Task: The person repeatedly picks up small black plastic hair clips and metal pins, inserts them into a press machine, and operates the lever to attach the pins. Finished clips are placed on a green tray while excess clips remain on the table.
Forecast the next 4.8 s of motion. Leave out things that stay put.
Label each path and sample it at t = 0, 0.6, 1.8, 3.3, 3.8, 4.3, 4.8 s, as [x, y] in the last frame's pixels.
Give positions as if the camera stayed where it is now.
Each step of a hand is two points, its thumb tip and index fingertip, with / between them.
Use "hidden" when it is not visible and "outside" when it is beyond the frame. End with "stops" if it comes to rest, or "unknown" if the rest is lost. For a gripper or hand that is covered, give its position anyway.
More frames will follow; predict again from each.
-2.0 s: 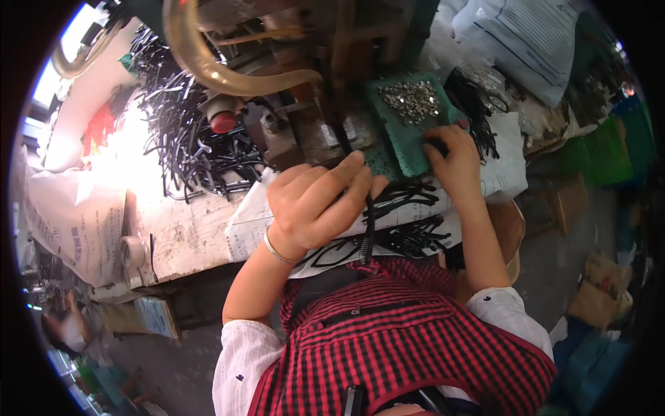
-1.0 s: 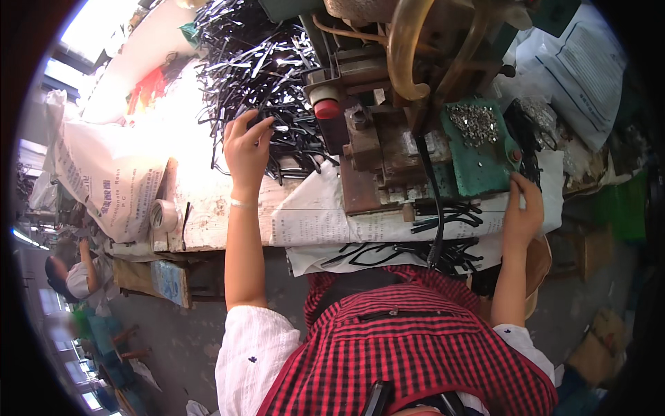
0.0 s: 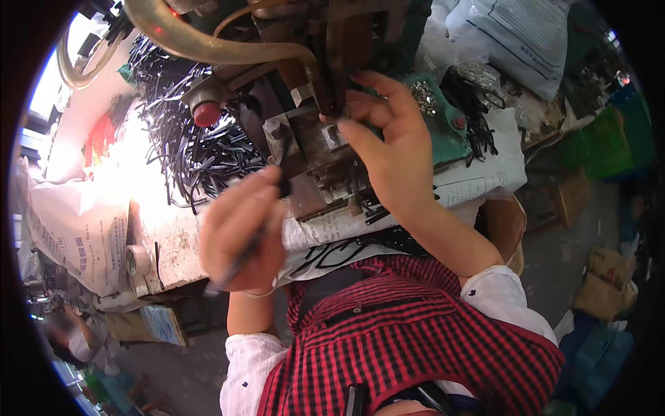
black plastic strip: [249, 244] [371, 204] hidden hidden hidden hidden hidden
left hand: [284, 197]/[266, 190] [369, 185]/[369, 181] [222, 165]/[227, 156] [364, 187]/[364, 180] [157, 183]/[154, 177] [217, 181]/[212, 177] [212, 176]/[215, 173]
right hand: [341, 127]/[352, 82] [430, 145]/[430, 137] [466, 134]/[466, 126] [424, 129]/[427, 125] [429, 117]/[425, 109] [470, 165]/[471, 158] [414, 125]/[411, 117]

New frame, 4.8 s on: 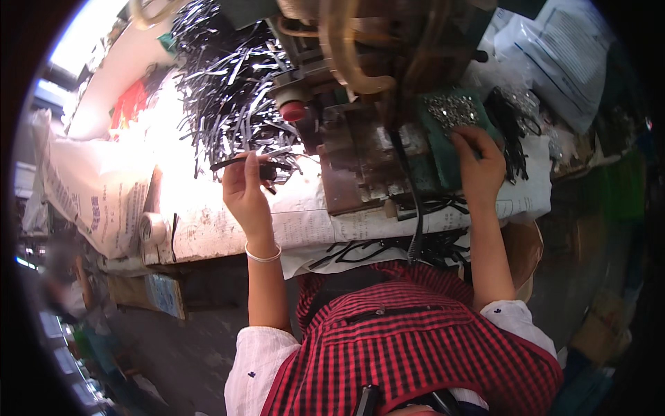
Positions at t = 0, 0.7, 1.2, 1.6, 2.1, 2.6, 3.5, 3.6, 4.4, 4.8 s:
black plastic strip: [245, 159] [236, 130] [407, 199] [410, 202] [411, 193] [411, 193] hidden hidden hidden hidden
black plastic strip: hidden hidden hidden hidden hidden [204, 175] [319, 229] [306, 233] [258, 157] [253, 154]
left hand: [249, 157]/[253, 154] [280, 117]/[275, 104] [413, 190]/[415, 183] [403, 211]/[413, 193] [254, 159]/[252, 151] [199, 162]/[188, 156] [325, 192]/[304, 190] [321, 190]/[296, 186] [261, 147]/[253, 147] [302, 133]/[285, 127]
right hand: [458, 139]/[456, 131] [391, 141]/[408, 87] [487, 137]/[483, 120] [463, 162]/[466, 159] [459, 136]/[460, 126] [501, 176]/[503, 169] [399, 124]/[410, 88] [397, 123]/[408, 87] [399, 128]/[409, 100] [395, 148]/[406, 91]

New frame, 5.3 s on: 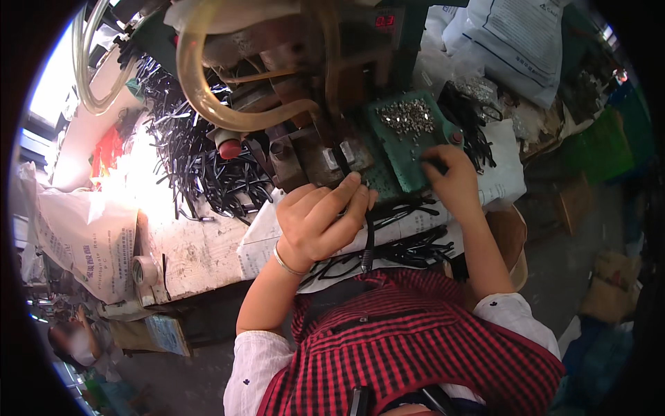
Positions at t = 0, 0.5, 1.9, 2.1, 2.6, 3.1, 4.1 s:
black plastic strip: hidden hidden [205, 199] [248, 256] [369, 214] [364, 205] [364, 205]
left hand: [365, 192]/[361, 193] [200, 218]/[199, 212] [213, 188]/[212, 185] [279, 211]/[260, 210] [368, 190]/[363, 193] [266, 215]/[256, 210] [208, 176]/[215, 174]
right hand: [429, 162]/[429, 151] [431, 154]/[433, 151] [348, 145]/[362, 111] [341, 157]/[353, 108] [433, 154]/[436, 142] [432, 153]/[435, 150] [405, 151]/[404, 140]

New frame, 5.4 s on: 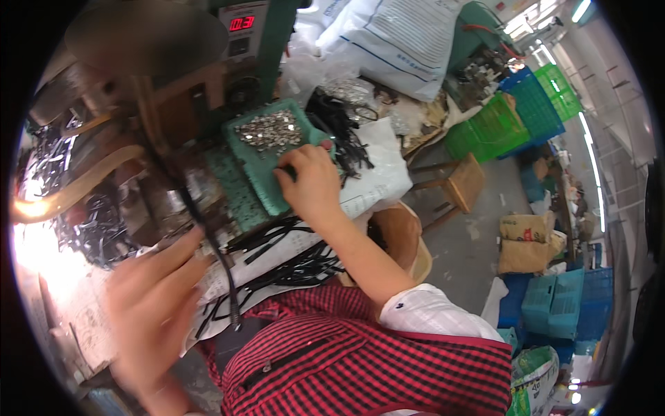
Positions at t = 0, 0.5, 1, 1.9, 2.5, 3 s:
black plastic strip: hidden hidden hidden [81, 228] [246, 236] [269, 216]
right hand: [280, 173]/[286, 167] [288, 178]/[289, 172] [301, 160]/[301, 153] [188, 199]/[195, 134] [290, 169]/[291, 158] [300, 164]/[301, 153]

